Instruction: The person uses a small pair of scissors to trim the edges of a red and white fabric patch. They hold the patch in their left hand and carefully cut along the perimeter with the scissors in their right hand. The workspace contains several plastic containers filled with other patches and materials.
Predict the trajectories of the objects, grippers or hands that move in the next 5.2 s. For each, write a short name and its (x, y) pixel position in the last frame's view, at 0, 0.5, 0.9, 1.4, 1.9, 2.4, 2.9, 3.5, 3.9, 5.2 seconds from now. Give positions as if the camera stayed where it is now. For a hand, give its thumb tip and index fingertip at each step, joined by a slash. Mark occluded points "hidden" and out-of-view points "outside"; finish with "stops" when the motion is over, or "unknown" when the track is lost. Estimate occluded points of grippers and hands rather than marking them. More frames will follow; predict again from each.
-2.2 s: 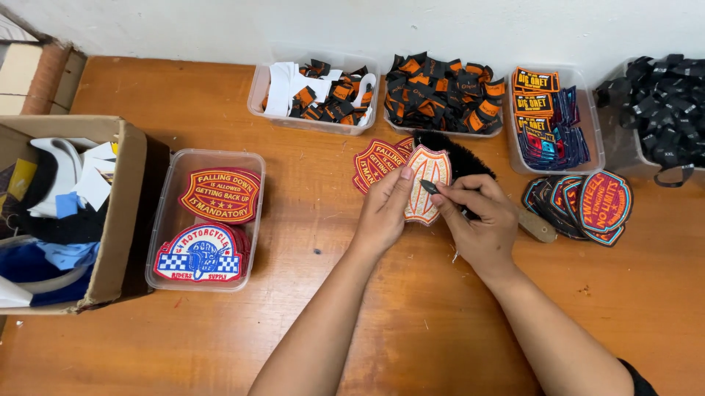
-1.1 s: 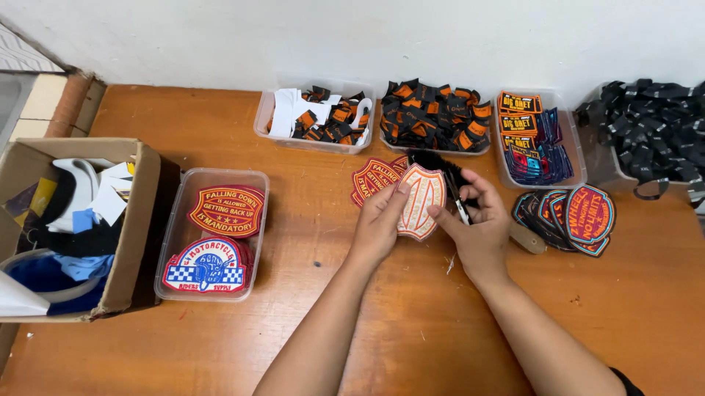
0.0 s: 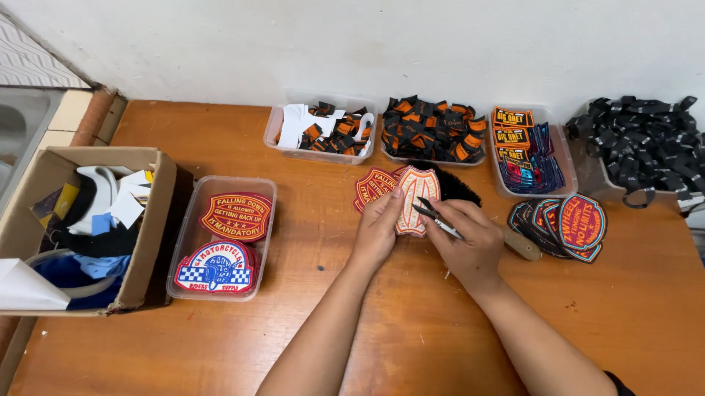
right hand: (426, 213)/(430, 200) (425, 215)/(427, 205) (424, 216)/(424, 205) (423, 217)/(427, 207) (424, 219)/(427, 208) (424, 219)/(425, 210) (422, 219)/(424, 208) (422, 218)/(424, 207) (422, 218)/(426, 207) (424, 226)/(437, 218)

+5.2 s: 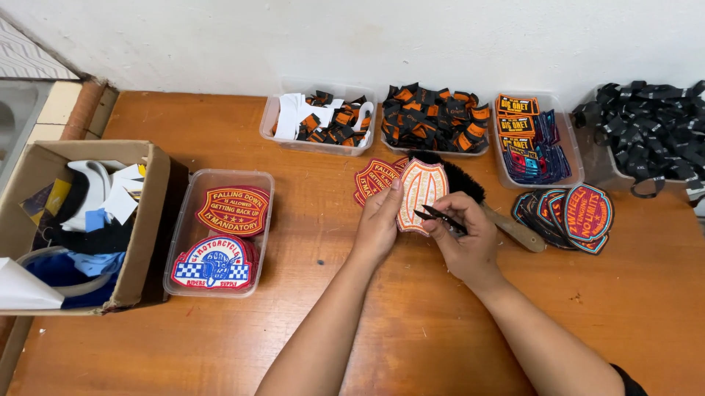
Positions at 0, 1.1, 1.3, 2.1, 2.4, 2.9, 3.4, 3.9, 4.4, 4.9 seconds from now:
red and white shield-shaped patch: (422, 197) (429, 199) (433, 198) (419, 182) (412, 178) (413, 176) (414, 178) (420, 177) (441, 191) (392, 203)
small black thread snips: (442, 220) (448, 221) (454, 217) (461, 202) (439, 201) (436, 201) (435, 201) (456, 191) (475, 205) (459, 209)
left hand: (398, 179)/(421, 199) (412, 197)/(428, 195) (423, 202)/(413, 165) (403, 187)/(407, 187) (400, 184)/(403, 184) (404, 189)/(405, 188) (405, 190)/(406, 190) (406, 189)/(408, 189) (393, 188)/(398, 209) (387, 191)/(408, 166)
right hand: (425, 217)/(438, 209) (426, 213)/(428, 218) (432, 208)/(434, 214) (451, 202)/(456, 185) (434, 200)/(430, 186) (431, 204)/(430, 189) (429, 202)/(426, 191) (458, 194)/(446, 173) (465, 197)/(481, 173) (446, 202)/(443, 183)

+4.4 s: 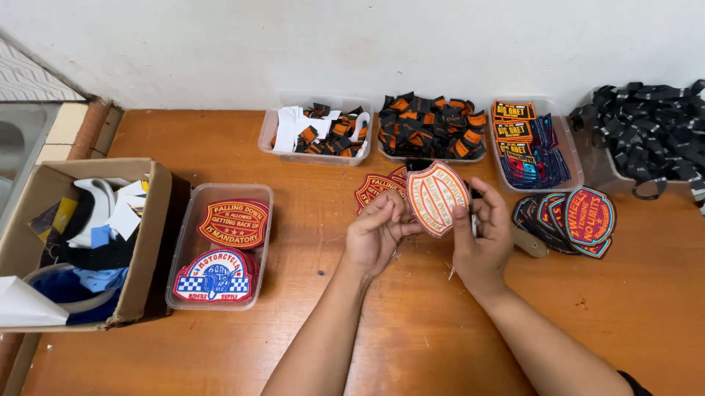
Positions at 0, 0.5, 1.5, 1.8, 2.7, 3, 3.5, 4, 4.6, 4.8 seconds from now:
red and white shield-shaped patch: (438, 199) (390, 212) (392, 225) stops
small black thread snips: (473, 212) (456, 216) (409, 250) stops
left hand: (390, 197)/(396, 217) (384, 201)/(405, 175) (371, 215)/(421, 190) (370, 215)/(418, 191) (373, 215)/(424, 192) (370, 216)/(422, 192) (373, 217)/(422, 193) stops
right hand: (462, 205)/(478, 180) (443, 210)/(440, 191) (404, 250)/(398, 235) (401, 250)/(395, 235) (404, 251)/(398, 233) (402, 249)/(399, 232) (401, 249)/(396, 232) (398, 252)/(392, 234) stops

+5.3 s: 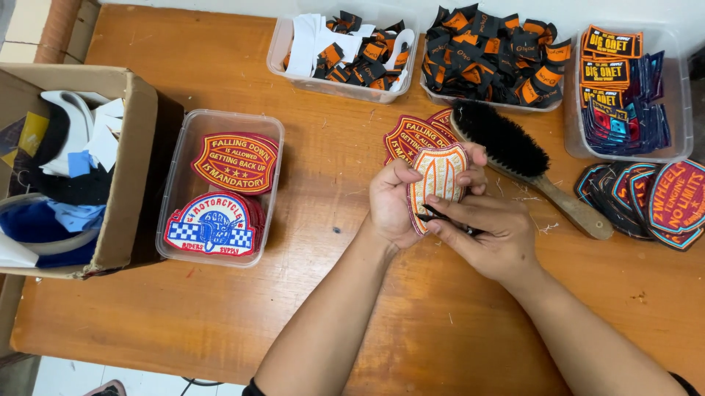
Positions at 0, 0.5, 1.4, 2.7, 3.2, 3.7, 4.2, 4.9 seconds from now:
red and white shield-shaped patch: (436, 188) (436, 187) (438, 189) (447, 188) (443, 189) (437, 188) (420, 183) (409, 176)
small black thread snips: (448, 220) (452, 217) (451, 219) (455, 211) (477, 215) (462, 221) (489, 214) (443, 218)
left hand: (415, 174)/(481, 150) (414, 172)/(477, 147) (420, 171)/(479, 151) (421, 141)/(484, 156) (386, 136)/(480, 154) (422, 170)/(458, 151) (391, 172)/(431, 146) (375, 169)/(414, 139)
right hand: (428, 221)/(428, 198) (436, 220)/(436, 200) (435, 223)/(435, 203) (439, 209)/(461, 194) (431, 227)/(450, 188) (441, 216)/(438, 219) (465, 213)/(463, 192) (436, 215)/(441, 215)

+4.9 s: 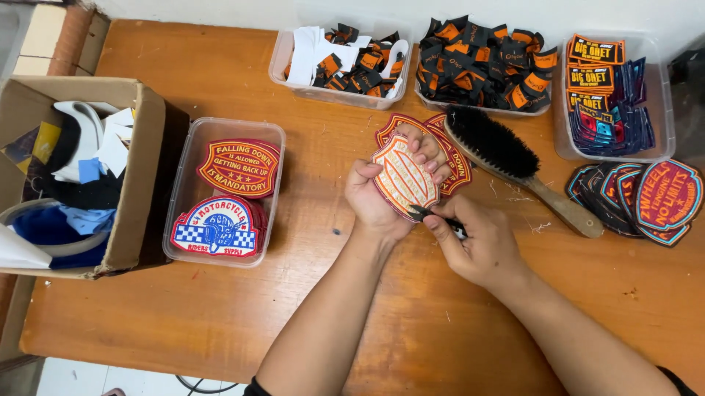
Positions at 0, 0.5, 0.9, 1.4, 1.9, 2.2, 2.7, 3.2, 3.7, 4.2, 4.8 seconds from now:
small black thread snips: (438, 220) (435, 224) (434, 224) (434, 223) (435, 222) (434, 222) (439, 221) (435, 222) (437, 222) (434, 222) (454, 214)
right hand: (431, 216)/(436, 217) (430, 221)/(434, 226) (427, 221)/(431, 219) (426, 219)/(430, 220) (429, 216)/(432, 218) (427, 217)/(431, 218) (434, 214)/(433, 218) (429, 217)/(432, 222) (432, 215)/(433, 224) (428, 216)/(431, 222) (452, 208)/(447, 209)

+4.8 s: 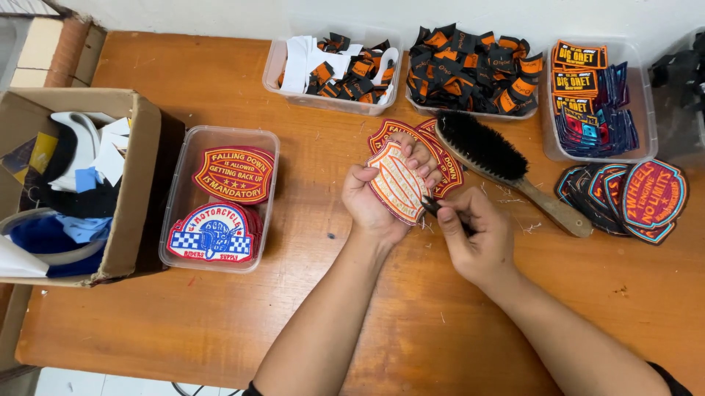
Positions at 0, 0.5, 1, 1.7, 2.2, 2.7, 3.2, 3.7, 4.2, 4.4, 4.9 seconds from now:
red and white shield-shaped patch: (399, 184) (402, 185) (401, 186) (407, 192) (391, 191) (388, 207) (384, 207) stops
small black thread snips: (446, 216) (478, 231) (429, 247) (427, 250) (461, 228) (436, 219) (433, 217) (435, 213) (441, 208) (432, 215) (422, 223)
left hand: (369, 175)/(403, 149) (366, 173)/(410, 146) (361, 177)/(415, 142) (359, 154)/(443, 139) (359, 173)/(419, 131) (322, 154)/(379, 201) (313, 151)/(365, 202) stops
right hand: (444, 209)/(439, 210) (486, 260)/(446, 231) (400, 261)/(388, 202) (409, 249)/(407, 215) (461, 250)/(418, 211) (422, 221)/(427, 224) (420, 219)/(427, 224) (422, 214)/(425, 221) (430, 205)/(428, 212) (422, 216)/(422, 222) (411, 226)/(417, 232)

